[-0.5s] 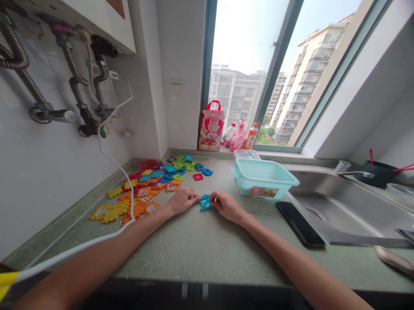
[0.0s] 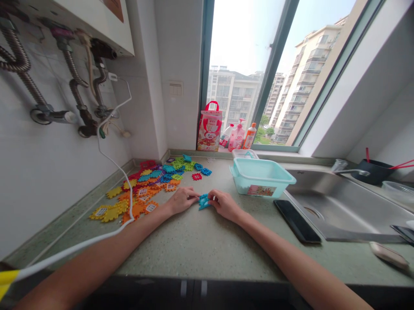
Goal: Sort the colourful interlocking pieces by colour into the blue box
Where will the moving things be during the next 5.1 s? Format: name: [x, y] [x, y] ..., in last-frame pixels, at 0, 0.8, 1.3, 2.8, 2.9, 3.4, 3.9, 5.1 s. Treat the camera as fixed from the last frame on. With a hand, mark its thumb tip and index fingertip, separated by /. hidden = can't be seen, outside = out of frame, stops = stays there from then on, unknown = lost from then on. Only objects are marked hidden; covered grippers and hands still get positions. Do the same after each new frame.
stack of teal interlocking pieces: [155, 174] [155, 174] [155, 174] hidden hidden [204, 206] [204, 207] [209, 208]
left hand: [199, 199]/[203, 198] [198, 200]/[203, 199] [199, 200]/[202, 198] [152, 172]/[153, 173] [151, 171]/[154, 171] [198, 204]/[206, 205] [199, 217]/[206, 201] [173, 172]/[172, 167]
right hand: [210, 202]/[209, 201] [210, 202]/[209, 200] [210, 200]/[210, 198] [248, 169]/[254, 158] [247, 169]/[250, 160] [209, 207]/[206, 198] [211, 210]/[202, 194] [208, 215]/[204, 208]

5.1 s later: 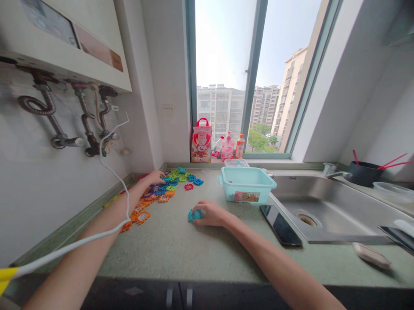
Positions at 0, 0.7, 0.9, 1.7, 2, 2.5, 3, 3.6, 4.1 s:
stack of teal interlocking pieces: [195, 215] [200, 198] [197, 198] [193, 209] [197, 198] [189, 211] stops
teal interlocking piece: [164, 179] [188, 209] [189, 209] hidden hidden hidden hidden hidden hidden
teal interlocking piece: hidden [178, 186] [178, 186] [182, 191] [186, 209] hidden hidden hidden hidden
left hand: [166, 184]/[166, 180] [185, 213]/[188, 206] [187, 218]/[192, 204] [183, 193]/[184, 193] [186, 203]/[188, 203] [184, 218]/[185, 210] [183, 219]/[185, 210] [181, 218]/[180, 217] [181, 217]/[180, 217]
right hand: [195, 223]/[192, 216] [199, 204]/[200, 197] [196, 205]/[197, 197] [195, 216]/[192, 209] [199, 204]/[197, 197] [191, 219]/[189, 209] [191, 222]/[187, 208] [195, 216]/[195, 217] [195, 215]/[196, 217]

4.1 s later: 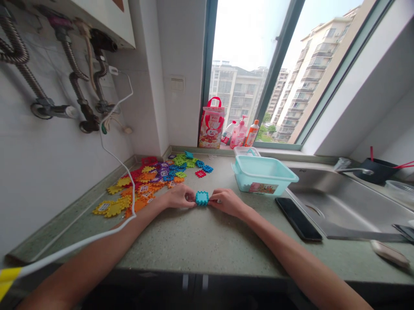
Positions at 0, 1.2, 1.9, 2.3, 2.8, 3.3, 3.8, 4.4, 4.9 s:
stack of teal interlocking pieces: [202, 198] [200, 197] [201, 198] [210, 191] [210, 192] [210, 192] [210, 191] [210, 191] [206, 192]
cluster of teal interlocking pieces: [189, 155] [188, 151] [187, 205] [191, 203] [195, 205] [196, 206] stops
left hand: [194, 205]/[192, 204] [192, 150]/[188, 151] [185, 202]/[185, 198] [188, 204]/[189, 198] [196, 199]/[195, 198] [196, 200]/[195, 202] [195, 198]/[196, 194] [194, 192]/[196, 191] [196, 190]/[195, 189]
right hand: [209, 203]/[209, 205] [212, 199]/[208, 197] [204, 208]/[200, 188] [212, 199]/[208, 183] [200, 210]/[199, 210] [200, 210]/[201, 211] [210, 198]/[209, 186] [212, 198]/[210, 181] [211, 199]/[208, 185]

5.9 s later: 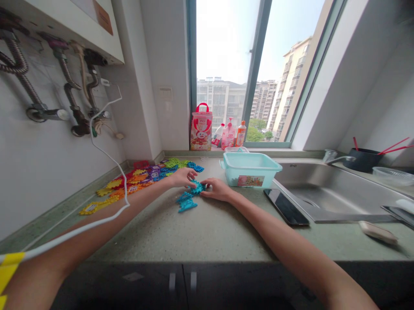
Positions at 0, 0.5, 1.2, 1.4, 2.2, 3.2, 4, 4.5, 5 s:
stack of teal interlocking pieces: [197, 187] [199, 186] [205, 186] [205, 182] stops
left hand: [198, 190]/[197, 177] [197, 196]/[198, 185] [201, 193]/[199, 189] [202, 193]/[202, 187] [204, 186]/[202, 179] [206, 191]/[202, 187] [206, 190]/[206, 182] [206, 191]/[207, 185] [206, 190]/[204, 185]
right hand: [201, 195]/[199, 186] [202, 194]/[200, 181] [204, 193]/[201, 181] [206, 191]/[202, 177] [209, 182]/[207, 174] [205, 188]/[204, 178] [205, 185]/[202, 178] stops

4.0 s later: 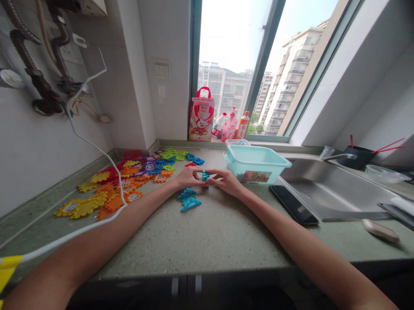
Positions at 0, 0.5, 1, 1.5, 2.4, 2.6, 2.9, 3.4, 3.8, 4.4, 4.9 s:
stack of teal interlocking pieces: [206, 176] [206, 176] [206, 176] [205, 176] [206, 174] [197, 176] [189, 188] [188, 194] stops
left hand: [209, 186]/[208, 176] [209, 187]/[209, 179] [209, 186]/[205, 180] [210, 186]/[204, 182] [203, 179]/[204, 173] [194, 182]/[194, 177] [187, 196]/[185, 191] [180, 198]/[183, 193] [180, 203]/[184, 201] [187, 205]/[192, 190] [187, 209]/[190, 197]
right hand: [208, 180]/[204, 172] [208, 180]/[207, 172] [207, 180]/[205, 172] [206, 178]/[207, 172] [206, 178]/[204, 171] [199, 181]/[195, 172] [192, 192]/[187, 183] [192, 197]/[187, 190] [192, 195]/[186, 188] [194, 193]/[188, 191] [190, 201]/[189, 192]

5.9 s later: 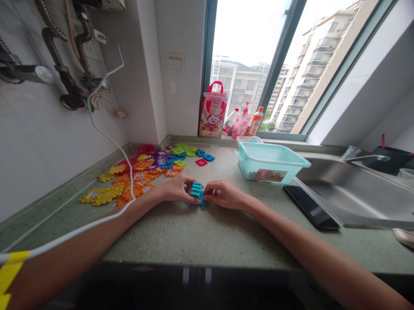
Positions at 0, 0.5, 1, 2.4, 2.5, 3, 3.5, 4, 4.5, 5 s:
stack of teal interlocking pieces: [197, 191] [196, 192] [194, 192] [203, 185] [203, 186] [212, 172] [268, 144] hidden hidden hidden
left hand: [199, 204]/[198, 195] [186, 199]/[198, 179] [187, 199]/[199, 177] [192, 190]/[199, 176] [192, 190]/[199, 176] [191, 185]/[196, 172] [192, 186]/[196, 174] [193, 188]/[197, 179] [193, 188]/[196, 186] [188, 180]/[186, 169]
right hand: [203, 198]/[206, 200] [205, 199]/[206, 197] [205, 199]/[203, 192] [207, 195]/[204, 170] [207, 195]/[204, 170] [216, 180]/[214, 156] [266, 149]/[281, 133] [246, 154]/[246, 142] [213, 188]/[207, 181] [213, 188]/[208, 181]

